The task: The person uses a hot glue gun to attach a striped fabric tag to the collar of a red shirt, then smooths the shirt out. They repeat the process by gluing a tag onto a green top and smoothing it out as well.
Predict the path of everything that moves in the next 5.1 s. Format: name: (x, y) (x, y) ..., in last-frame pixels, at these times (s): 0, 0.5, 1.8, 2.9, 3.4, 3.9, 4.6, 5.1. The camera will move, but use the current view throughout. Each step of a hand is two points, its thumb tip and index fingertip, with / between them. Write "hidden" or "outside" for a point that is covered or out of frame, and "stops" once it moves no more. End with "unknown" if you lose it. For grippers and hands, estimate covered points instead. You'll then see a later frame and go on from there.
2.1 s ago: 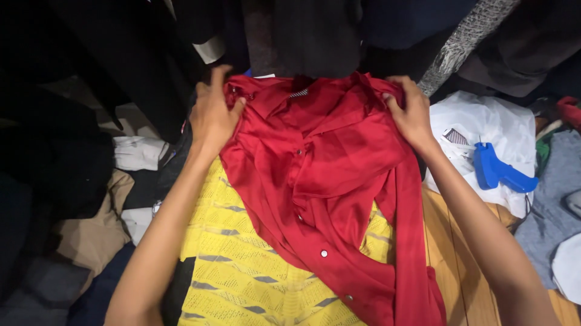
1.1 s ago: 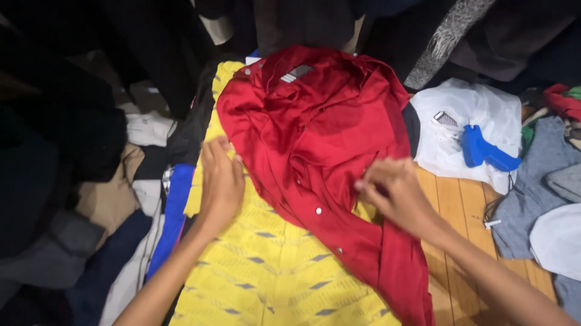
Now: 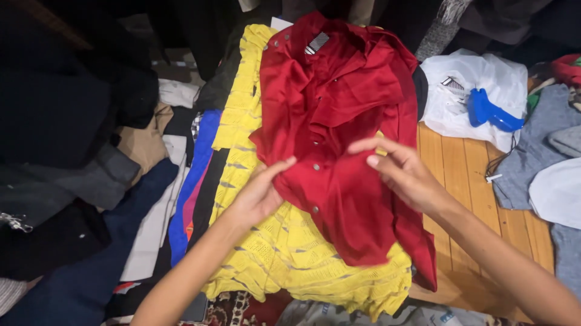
red satin shirt: (336, 136) (322, 145) (316, 151) (311, 141) (306, 145) (310, 134) (313, 140) (315, 146)
left hand: (295, 158)/(298, 149) (263, 166)/(253, 157) (286, 86)/(276, 68) (256, 36)/(257, 16) (299, 70)/(288, 48) (313, 19)/(311, 5) (333, 116)/(333, 77) (391, 189)/(374, 154)
right hand: (365, 157)/(348, 138) (362, 202)/(353, 162) (360, 114)/(353, 108) (358, 48)/(337, 35) (353, 60)/(347, 56) (320, 67)/(319, 28) (366, 91)/(363, 74) (391, 161)/(406, 117)

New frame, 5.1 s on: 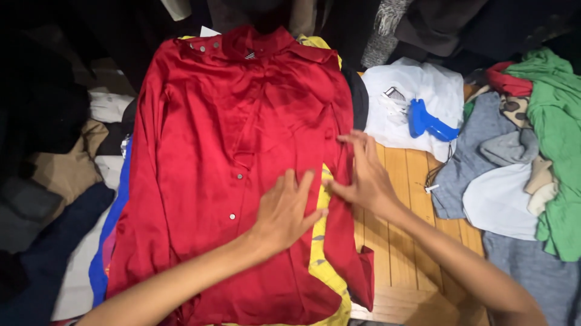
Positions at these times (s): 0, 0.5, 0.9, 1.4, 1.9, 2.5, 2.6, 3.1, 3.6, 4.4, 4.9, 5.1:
red satin shirt: (245, 172) (246, 178) (248, 183) (249, 189) (248, 189) (256, 193) (258, 193) (244, 190) (235, 185) (225, 177) (220, 181) (225, 182)
left hand: (325, 213)/(309, 176) (312, 244)/(293, 206) (289, 256)/(301, 223) (299, 319)/(328, 298) (311, 233)/(313, 215) (377, 259)/(375, 231) (371, 274)/(365, 256) (251, 243)/(242, 238) (164, 253)/(138, 252) (83, 255)/(94, 231) (167, 291)/(144, 244) (151, 268)/(133, 247)
right hand: (324, 185)/(336, 139) (368, 205)/(350, 206) (327, 160)/(316, 146) (325, 120)/(327, 97) (355, 172)/(356, 133) (376, 151)/(376, 122) (370, 141)/(361, 116) (334, 117)/(335, 92) (231, 130)/(221, 110) (173, 101)/(165, 94) (187, 109)/(169, 94) (184, 100)/(173, 95)

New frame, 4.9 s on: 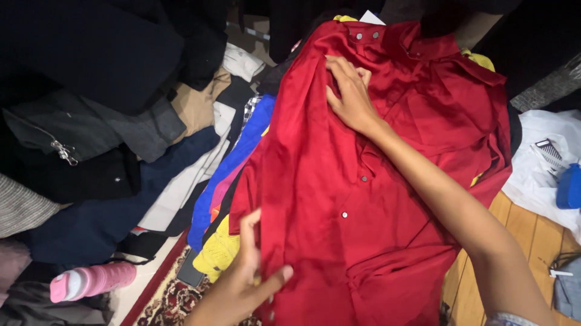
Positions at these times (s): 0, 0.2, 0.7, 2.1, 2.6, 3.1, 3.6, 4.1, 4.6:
red satin shirt: (361, 177) (362, 179) (364, 185) (363, 175) (400, 174) outside stops
left hand: (292, 265)/(270, 207) (266, 231)/(251, 203) (226, 197)/(225, 198) (369, 88)/(365, 56) (423, 102)/(422, 75) (554, 151)/(563, 127) outside outside outside
right hand: (330, 89)/(322, 69) (336, 80)/(329, 71) (291, 143)/(285, 113) outside/(548, 276) unknown

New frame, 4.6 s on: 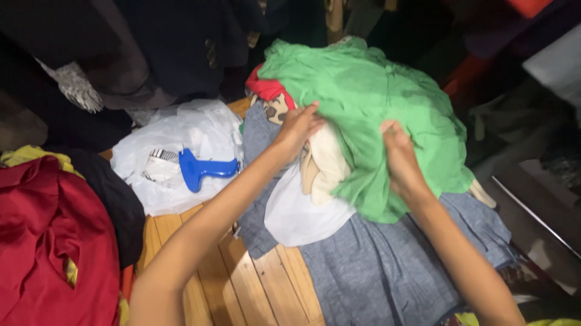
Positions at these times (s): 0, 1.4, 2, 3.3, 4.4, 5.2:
green ribbed top: (372, 113) (336, 152) (256, 223) (233, 285) (214, 292) (207, 297)
left hand: (319, 99)/(317, 106) (254, 183)/(258, 184) (129, 257)/(142, 244) (158, 252)/(137, 236) (92, 308)/(102, 297) outside
right hand: (385, 126)/(383, 124) (377, 133)/(396, 135) (303, 219)/(307, 181) (194, 223)/(183, 207) (184, 232)/(176, 223) (186, 226)/(186, 222)

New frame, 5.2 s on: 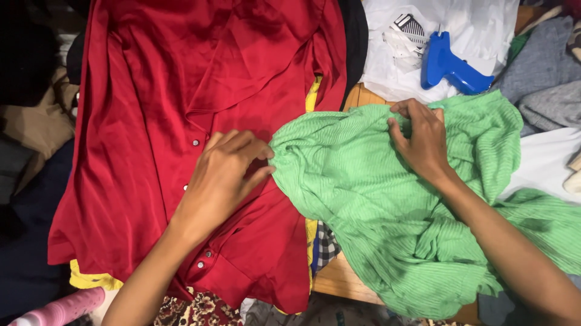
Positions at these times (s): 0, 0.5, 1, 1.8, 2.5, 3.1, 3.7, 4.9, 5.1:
green ribbed top: (409, 199) (407, 201) (420, 204) (406, 198) (406, 204) (404, 203) (413, 200) (411, 194) (410, 195)
left hand: (275, 171)/(268, 160) (271, 166)/(266, 166) (340, 135)/(339, 135) (389, 75)/(397, 64) (366, 149)/(347, 144) (350, 141)/(357, 106) (366, 119)/(365, 124) (378, 131)/(379, 125) (370, 134)/(371, 129)
right hand: (392, 119)/(396, 115) (389, 122)/(393, 113) (394, 119)/(399, 117) (389, 125)/(394, 110) (393, 126)/(392, 113) (409, 114)/(412, 111) (422, 125)/(420, 129) (390, 130)/(395, 125) (389, 128)/(393, 124)

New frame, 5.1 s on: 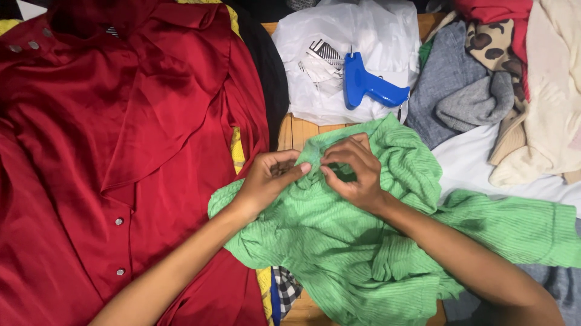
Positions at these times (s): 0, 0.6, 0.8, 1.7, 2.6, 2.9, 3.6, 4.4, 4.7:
left hand: (307, 168)/(308, 162) (309, 169)/(309, 162) (308, 170)/(308, 162) (312, 172)/(308, 170) (312, 173)/(311, 168) (312, 170)/(311, 165) (290, 155)/(293, 146) (288, 143)/(291, 141) (290, 145)/(291, 144)
right hand: (319, 165)/(322, 161) (313, 166)/(315, 161) (317, 164)/(317, 164) (315, 166)/(319, 166) (316, 173)/(317, 171) (318, 177)/(317, 174) (337, 132)/(340, 134) (324, 77)/(324, 51) (348, 80)/(339, 73)

